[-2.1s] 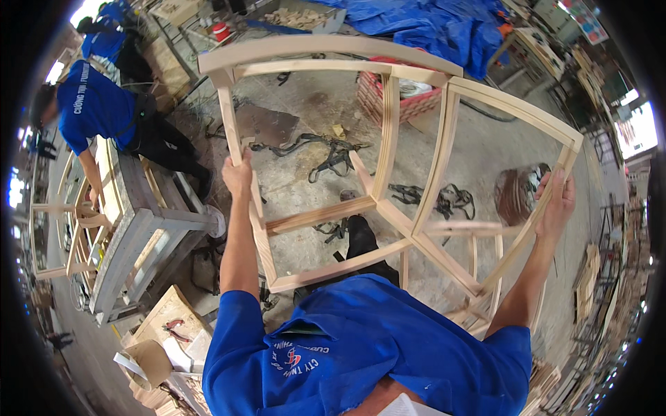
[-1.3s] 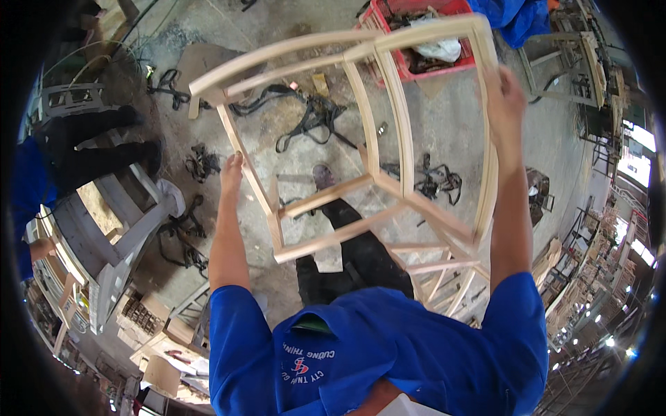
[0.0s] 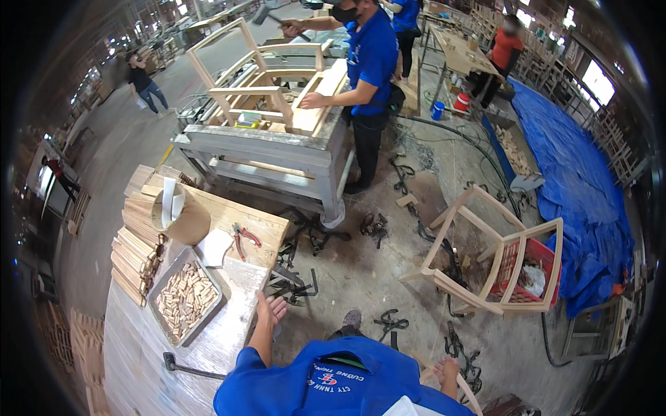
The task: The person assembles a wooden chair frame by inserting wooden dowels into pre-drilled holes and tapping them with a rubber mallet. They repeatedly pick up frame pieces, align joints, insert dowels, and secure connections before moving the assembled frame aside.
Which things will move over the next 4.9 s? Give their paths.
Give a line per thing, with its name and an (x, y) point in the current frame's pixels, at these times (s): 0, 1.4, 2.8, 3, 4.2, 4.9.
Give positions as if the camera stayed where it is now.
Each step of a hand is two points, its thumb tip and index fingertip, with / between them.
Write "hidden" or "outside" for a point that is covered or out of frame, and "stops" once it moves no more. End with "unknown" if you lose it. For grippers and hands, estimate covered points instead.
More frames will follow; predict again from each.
left hand: (257, 285)/(274, 291) (234, 302)/(260, 299) (234, 302)/(262, 300) (235, 303)/(262, 307) (268, 365)/(274, 369) (312, 402)/(325, 403)
right hand: (444, 356)/(443, 355) (407, 322)/(404, 324) (368, 281)/(368, 285) (356, 261)/(356, 264) (311, 292)/(315, 294) (240, 374)/(244, 374)

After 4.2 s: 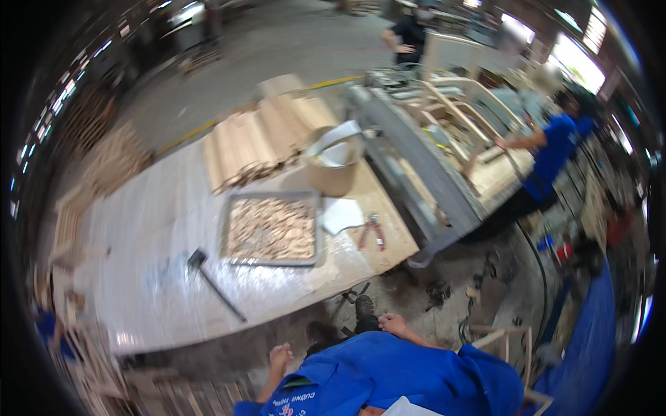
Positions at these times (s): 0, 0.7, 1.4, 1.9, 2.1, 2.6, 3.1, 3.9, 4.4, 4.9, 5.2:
black rubber mallet: (213, 283) (213, 283) (212, 278) (219, 274) (222, 275) (198, 269) stops
flat wooden slats with drilled holes: hidden (97, 246) (97, 246) (97, 246) (97, 246) (97, 246) (97, 246) (89, 260) (86, 268) stops
left hand: (289, 337)/(292, 344) (289, 388)/(297, 396) (204, 408)/(207, 407) (185, 392)/(185, 391) (150, 371)/(153, 374) (85, 286)/(88, 288) (100, 265)/(97, 258) (91, 259)/(91, 251) (89, 266)/(89, 262) (84, 256)/(83, 255) (70, 234)/(72, 245)
right hand: (379, 315)/(379, 318) (268, 330)/(269, 330) (229, 295)/(234, 281) (233, 293)/(237, 280) (233, 293)/(237, 280) (143, 294)/(145, 285) (113, 290)/(113, 282) stops

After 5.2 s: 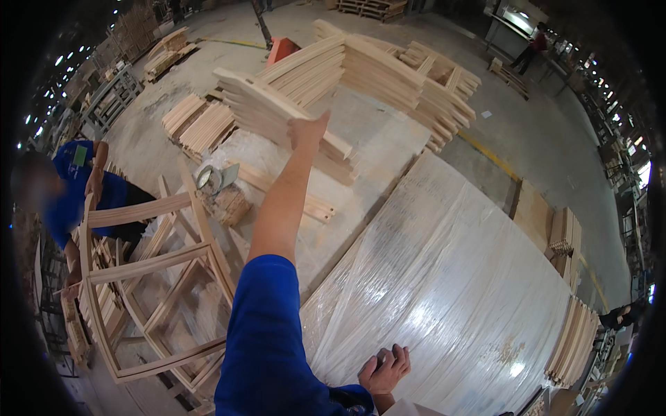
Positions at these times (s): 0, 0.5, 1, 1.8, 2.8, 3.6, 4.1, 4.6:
H-shaped wooden chair side frame: (297, 60) (305, 60) (338, 67) outside (481, 410) (466, 408) (468, 407) (484, 408)
left hand: (321, 114)/(296, 126) (310, 108)/(298, 118) (275, 166)/(269, 169) outside/(494, 404) (103, 336)/(98, 335) (126, 335)/(124, 329) (306, 403)/(307, 387) outside
right hand: (374, 359)/(386, 351) (373, 361)/(384, 353) (378, 358)/(386, 350) outside/(474, 407) (417, 399)/(409, 396) (415, 405)/(401, 408) outside outside

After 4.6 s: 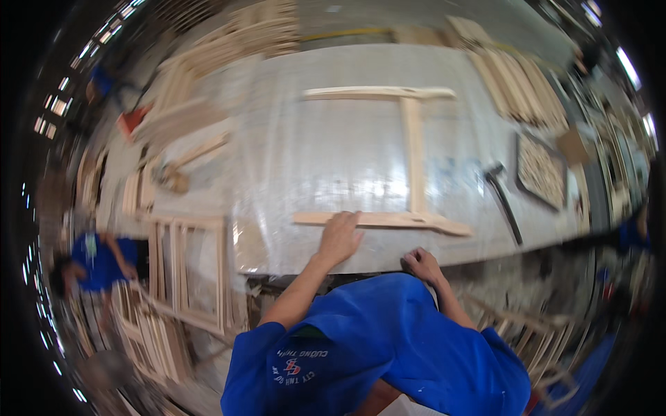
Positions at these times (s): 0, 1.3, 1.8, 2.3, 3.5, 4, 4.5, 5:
black rubber mallet: (503, 200) (503, 200) (503, 200) (503, 200) (503, 200) (496, 204) (499, 260) (493, 260)
H-shaped wooden chair side frame: (414, 156) (412, 141) (405, 144) (402, 146) (416, 140) stops
curved wooden rail with tenons: hidden hidden hidden (516, 88) (459, 129) (399, 163) (398, 156) (428, 148)
left hand: (361, 233)/(359, 212) (393, 211)/(394, 193) (400, 214)/(398, 197) (403, 214)/(401, 196) (469, 128)/(459, 119) (381, 121)/(375, 110) (392, 118)/(380, 116) (441, 119)/(423, 116)
right hand: (406, 255)/(411, 257) (490, 236)/(487, 238) (526, 136)/(524, 140) (522, 111)/(520, 114) (526, 170)/(524, 169) (492, 207)/(492, 206) (496, 254)/(492, 258) (492, 252)/(487, 255)

